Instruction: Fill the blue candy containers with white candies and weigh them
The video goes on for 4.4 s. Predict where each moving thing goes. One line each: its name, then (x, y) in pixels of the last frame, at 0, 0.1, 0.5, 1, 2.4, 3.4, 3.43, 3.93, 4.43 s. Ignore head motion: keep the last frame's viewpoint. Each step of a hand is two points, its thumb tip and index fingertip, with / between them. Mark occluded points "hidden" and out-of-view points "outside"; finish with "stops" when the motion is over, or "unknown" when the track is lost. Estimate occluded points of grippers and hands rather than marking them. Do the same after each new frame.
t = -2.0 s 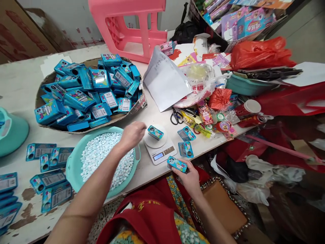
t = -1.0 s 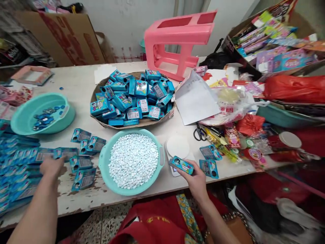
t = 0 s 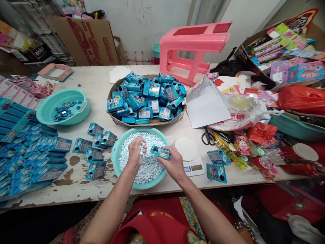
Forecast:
blue candy container: (160, 152) (154, 154) (153, 154) (156, 153) (189, 147) stops
blue candy container: hidden hidden hidden hidden (145, 108) (222, 179) (226, 178) (221, 181) (158, 152)
left hand: (143, 137)/(145, 142) (140, 136)/(143, 139) (138, 133)/(141, 141) (143, 131)/(145, 139) (147, 110)/(144, 104) (145, 144)/(140, 140) (147, 144)/(142, 140) (147, 142)/(147, 142) (135, 135)/(137, 141)
right hand: (157, 156)/(160, 149) (152, 157)/(153, 149) (150, 157)/(150, 149) (154, 157)/(155, 149) (197, 155)/(206, 147) (243, 170)/(219, 154) (247, 171)/(221, 155) (237, 169)/(208, 161) (156, 158)/(159, 149)

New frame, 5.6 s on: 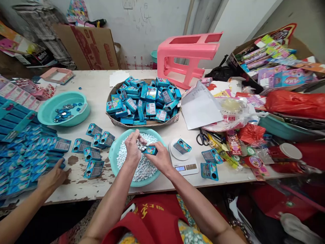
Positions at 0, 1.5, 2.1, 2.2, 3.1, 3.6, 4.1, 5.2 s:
blue candy container: (149, 150) (148, 149) (149, 145) (149, 147) (150, 147) (150, 148) (175, 158) (156, 161)
handful of white candies: (140, 144) (139, 141) (142, 140) (142, 141) (136, 138) hidden hidden (130, 142)
left hand: (139, 130)/(140, 137) (137, 131)/(138, 135) (137, 127)/(138, 134) (138, 126)/(140, 134) (136, 125)/(137, 132) (142, 131)/(144, 137) (156, 150)/(153, 149) (127, 131)/(131, 138)
right hand: (147, 154)/(148, 147) (149, 152)/(149, 146) (148, 150)/(149, 143) (149, 150)/(150, 143) (150, 151)/(151, 143) (148, 151)/(149, 143) (174, 161)/(177, 153) (157, 167)/(161, 157)

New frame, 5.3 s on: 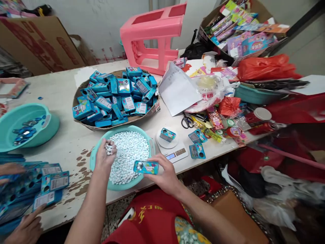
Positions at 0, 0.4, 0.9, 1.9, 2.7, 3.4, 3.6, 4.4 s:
blue candy container: (168, 135) (168, 135) (169, 135) (140, 140) (168, 136) (168, 136) (167, 134) (142, 138)
blue candy container: (146, 167) (165, 173) (160, 169) stops
handful of white candies: (109, 148) (121, 147) hidden hidden hidden hidden hidden hidden
left hand: (107, 139)/(109, 144) (122, 136)/(122, 141) (127, 141)/(125, 142) unknown
right hand: (144, 175)/(146, 162) (165, 177)/(166, 170) (168, 138)/(175, 131) (138, 144)/(139, 136) (182, 146)/(184, 141) (175, 145)/(180, 137) (167, 138)/(171, 133) (142, 143)/(144, 135)

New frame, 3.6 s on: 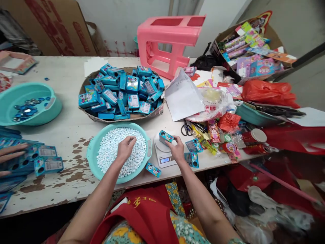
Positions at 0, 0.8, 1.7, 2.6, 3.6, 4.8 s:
blue candy container: (167, 138) (143, 136) hidden (73, 143) stops
blue candy container: (153, 169) (153, 169) (154, 169) (168, 138) (139, 143) (58, 168)
left hand: (136, 138)/(136, 138) (126, 140)/(126, 131) unknown
right hand: (166, 141)/(171, 137) (142, 141)/(145, 134) (155, 174)/(157, 168) (182, 147)/(183, 144) (136, 147)/(138, 140) (154, 160)/(156, 153)

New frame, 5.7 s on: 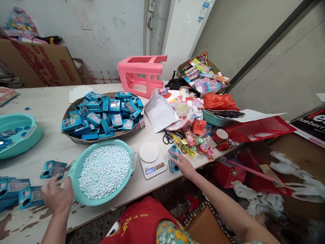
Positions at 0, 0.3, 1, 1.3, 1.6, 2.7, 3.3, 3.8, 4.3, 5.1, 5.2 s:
blue candy container: (175, 152) (175, 152) (155, 152) (149, 150) (150, 150) (151, 150) (114, 158) (146, 152) (150, 150) stops
blue candy container: hidden hidden hidden hidden hidden hidden hidden hidden (102, 121) (129, 157) (137, 168)
handful of white candies: hidden hidden hidden hidden hidden (104, 158) (97, 153) hidden hidden hidden hidden
left hand: (68, 176)/(60, 173) (98, 172)/(92, 168) (108, 166)/(102, 160) (110, 159)/(110, 156) (111, 158)/(110, 156) (101, 150)/(102, 153) (92, 140)/(97, 148) (104, 150)/(102, 148) (105, 124)/(99, 119) (120, 165)/(121, 159) (111, 161)/(112, 154)
right hand: (183, 164)/(171, 158) (178, 152)/(182, 148) (156, 152)/(158, 147) (148, 151)/(150, 146) (158, 153)/(163, 146) (149, 153)/(155, 146) (110, 161)/(113, 153) (144, 153)/(148, 148) (152, 154)/(158, 146) (122, 169)/(130, 153) (132, 169)/(135, 163)

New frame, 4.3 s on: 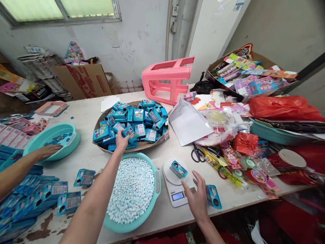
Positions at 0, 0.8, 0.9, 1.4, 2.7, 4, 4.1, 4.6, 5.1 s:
blue candy container: (127, 134) (157, 186) (167, 203) (156, 234) (132, 182) (142, 189) (144, 190) (143, 186) (132, 188)
handful of white candies: hidden hidden hidden hidden (121, 175) hidden hidden (121, 176) (117, 182)
left hand: (130, 136)/(125, 131) (146, 198)/(148, 189) (136, 185)/(137, 176) (144, 174)/(143, 174) (120, 160)/(120, 167) (129, 162)/(130, 164) (139, 168)/(137, 167) (127, 171)/(127, 177) (116, 167)/(115, 168)
right hand: (185, 182)/(192, 172) (149, 202)/(157, 179) (161, 204)/(163, 191) (152, 240)/(157, 226) (130, 186)/(131, 177) (136, 195)/(140, 183) (140, 197)/(144, 185) (140, 191)/(143, 181) (128, 191)/(130, 181)

